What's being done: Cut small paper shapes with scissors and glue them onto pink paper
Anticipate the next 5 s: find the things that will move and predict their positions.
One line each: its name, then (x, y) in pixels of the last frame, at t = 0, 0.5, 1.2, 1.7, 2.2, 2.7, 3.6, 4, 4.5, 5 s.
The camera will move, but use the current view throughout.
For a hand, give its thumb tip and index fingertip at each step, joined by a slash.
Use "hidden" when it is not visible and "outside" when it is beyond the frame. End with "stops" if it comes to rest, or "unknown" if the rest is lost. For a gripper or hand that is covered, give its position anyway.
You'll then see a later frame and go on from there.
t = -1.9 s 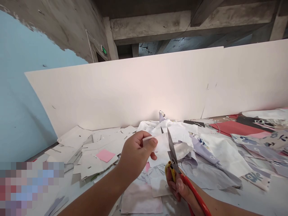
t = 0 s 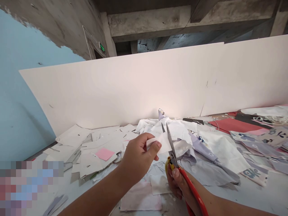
red and yellow scissors: (174, 162) (174, 161) (174, 161) (176, 157) (178, 155) (177, 155) (187, 148) (187, 146) (180, 152) (194, 149)
small white paper piece: (160, 143) (161, 143) (160, 143) (161, 146) (163, 178) (162, 179) (167, 157) (166, 162) (164, 172) (167, 156)
left hand: (160, 142)/(157, 146) (160, 141)/(157, 144) (159, 141)/(157, 144) (159, 143)/(157, 148) (125, 130)/(124, 124) (80, 129)/(75, 127) (170, 166)/(170, 168) (159, 164)/(159, 165) (158, 166)/(157, 165) (169, 161)/(169, 160)
right hand: (172, 169)/(172, 186) (172, 166)/(174, 187) (170, 166)/(172, 183) (174, 164)/(170, 176) (167, 174)/(172, 174) (165, 173)/(170, 176) (171, 157)/(178, 161) (172, 156)/(178, 159) (168, 167)/(175, 165) (172, 157)/(180, 159)

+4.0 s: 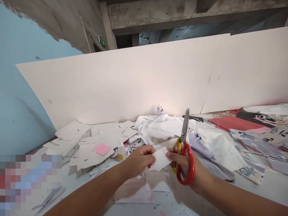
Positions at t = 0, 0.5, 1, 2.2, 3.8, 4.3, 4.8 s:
red and yellow scissors: (183, 143) (175, 149) (189, 146) (168, 166) (167, 162) stops
small white paper piece: (161, 158) (157, 169) (161, 152) (131, 121) (150, 135) (149, 135) (147, 134)
left hand: (153, 161)/(153, 161) (152, 162)/(150, 161) (163, 157)/(164, 157) (134, 126)/(132, 129) (151, 141)/(148, 146) stops
right hand: (166, 153)/(172, 156) (161, 163)/(169, 161) (166, 154)/(174, 156) (158, 183)/(156, 165) (172, 177)/(165, 177) (167, 168)/(171, 180) (166, 169)/(170, 182)

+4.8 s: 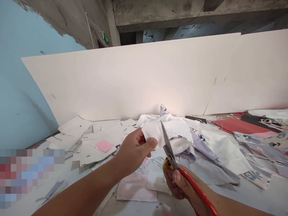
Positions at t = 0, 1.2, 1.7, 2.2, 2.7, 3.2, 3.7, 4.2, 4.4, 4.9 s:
red and yellow scissors: (172, 163) (172, 161) (172, 162) (172, 162) (172, 161) (172, 160) (181, 152) (177, 152) (178, 153) (180, 151)
small white paper piece: (153, 133) (150, 132) (149, 131) (151, 132) (151, 132) (151, 132) (165, 173) (162, 160) (165, 160) (162, 154)
left hand: (157, 139)/(153, 143) (154, 137)/(151, 141) (151, 135)/(148, 140) (154, 138)/(152, 143) (155, 139)/(152, 144) (154, 139)/(151, 144) (162, 179)/(166, 179) (155, 154)/(154, 156) (164, 155)/(161, 155) (160, 156)/(160, 152)
right hand: (172, 169)/(175, 182) (169, 164)/(178, 183) (175, 165)/(164, 176) (173, 167)/(173, 184) (172, 166)/(175, 186) (170, 165)/(177, 185) (170, 158)/(171, 165) (167, 165)/(178, 177) (167, 166)/(179, 178) (168, 159)/(173, 171)

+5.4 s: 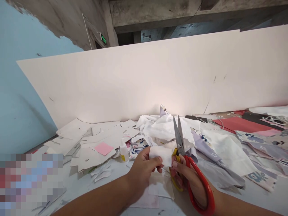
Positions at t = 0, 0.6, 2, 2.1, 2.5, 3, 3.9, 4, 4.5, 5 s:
red and yellow scissors: (182, 155) (180, 155) (180, 160) (180, 160) (177, 170) (174, 181) (173, 182) (173, 182) (173, 179) (188, 154)
small white paper piece: (161, 155) (159, 151) (163, 179) (158, 177) (129, 184) (134, 186) (133, 191) (134, 191) (146, 191) (165, 169)
left hand: (161, 158)/(160, 156) (156, 150)/(155, 151) (158, 171)/(156, 171) (149, 169)/(147, 168) (127, 184)/(124, 181) (126, 188)/(121, 189) (125, 194)/(119, 190) (125, 194)/(119, 190) (137, 185)/(128, 185) (158, 165)/(150, 173)
right hand: (173, 160)/(173, 173) (175, 160)/(170, 166) (170, 174)/(173, 174) (169, 174)/(173, 176) (169, 189)/(174, 188) (164, 197)/(172, 193) (163, 201)/(169, 193) (162, 199)/(170, 193) (164, 192)/(169, 189) (174, 167)/(177, 165)

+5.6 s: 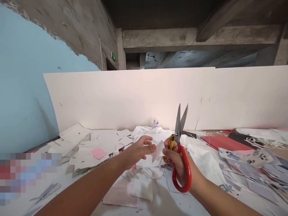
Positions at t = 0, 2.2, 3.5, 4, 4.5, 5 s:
red and yellow scissors: (177, 141) (156, 162) stops
small white paper piece: (158, 151) (143, 136) (146, 139) (148, 142) stops
left hand: (156, 145)/(155, 142) (144, 136)/(140, 138) (145, 139)/(142, 143) stops
right hand: (163, 149)/(164, 147) (153, 172)/(149, 174) (153, 164)/(152, 175) (153, 163)/(153, 174) stops

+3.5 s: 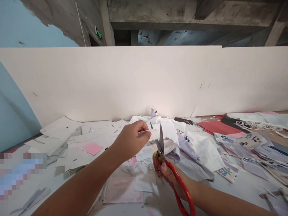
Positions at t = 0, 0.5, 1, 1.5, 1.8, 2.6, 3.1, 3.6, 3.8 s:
right hand: (162, 163)/(159, 173) (161, 162)/(159, 171) (159, 162)/(160, 172) (157, 160)/(159, 170) (156, 160)/(160, 171) (156, 161)/(159, 171) (161, 163)/(161, 173) (165, 163)/(155, 170) (164, 163)/(156, 170)

